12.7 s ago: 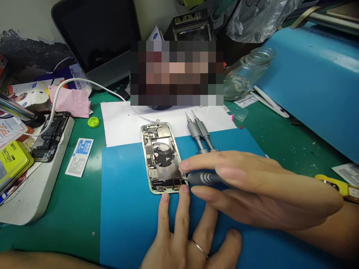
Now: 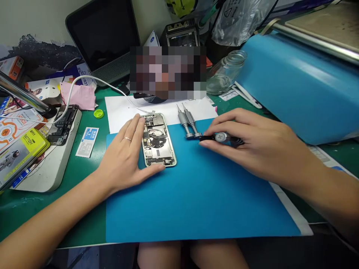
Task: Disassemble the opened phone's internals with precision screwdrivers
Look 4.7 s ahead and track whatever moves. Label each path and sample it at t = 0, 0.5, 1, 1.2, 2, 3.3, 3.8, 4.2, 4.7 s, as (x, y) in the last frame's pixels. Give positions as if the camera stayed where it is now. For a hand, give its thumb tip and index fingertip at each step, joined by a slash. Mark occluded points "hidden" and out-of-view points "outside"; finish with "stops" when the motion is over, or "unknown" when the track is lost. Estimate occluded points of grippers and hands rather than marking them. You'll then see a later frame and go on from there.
gray precision screwdriver: (222, 137) (207, 153) (212, 147) (211, 149) (209, 146) (257, 150) (248, 121) (240, 104) hidden
small black phone speaker module: (205, 138) (193, 152) (197, 147) (197, 147) (195, 147) (202, 148) stops
right hand: (205, 140)/(204, 139) (190, 152)/(192, 150) (194, 148)/(195, 145) (194, 148)/(195, 143) (199, 149)/(195, 142) (211, 139)/(209, 137) (249, 121)/(214, 119) (248, 95)/(212, 103) (201, 109)/(198, 115)

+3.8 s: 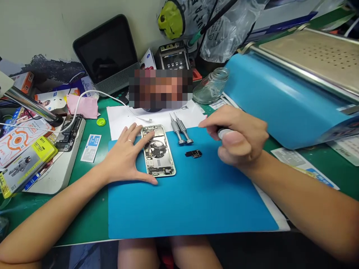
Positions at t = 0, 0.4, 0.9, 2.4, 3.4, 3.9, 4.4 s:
gray precision screwdriver: (224, 134) (220, 119) hidden (190, 122) (184, 122) stops
left hand: (158, 186)/(155, 132) (159, 175)/(156, 133) (151, 164)/(155, 133) (152, 163)/(155, 133) (147, 167)/(156, 133) stops
right hand: (225, 133)/(201, 130) (224, 113)/(200, 116) (192, 119)/(191, 124) (191, 133)/(193, 136) (190, 133)/(188, 135) (189, 133)/(186, 136) (183, 144)/(176, 139)

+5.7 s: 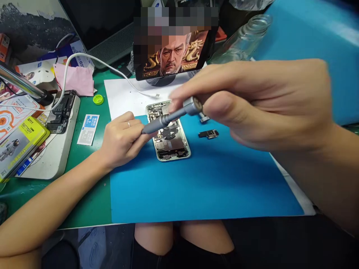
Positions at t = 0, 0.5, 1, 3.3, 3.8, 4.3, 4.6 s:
gray precision screwdriver: (166, 120) (175, 123) (191, 142) hidden hidden (185, 134) (184, 129)
left hand: (154, 133)/(142, 143) (167, 144)/(148, 158) (154, 148)/(151, 148) (154, 145)/(143, 153) (154, 146)/(143, 153) (156, 147)/(143, 154) (157, 146)/(144, 153)
right hand: (190, 105)/(166, 102) (167, 143)/(179, 82) (180, 151)/(165, 130) unknown

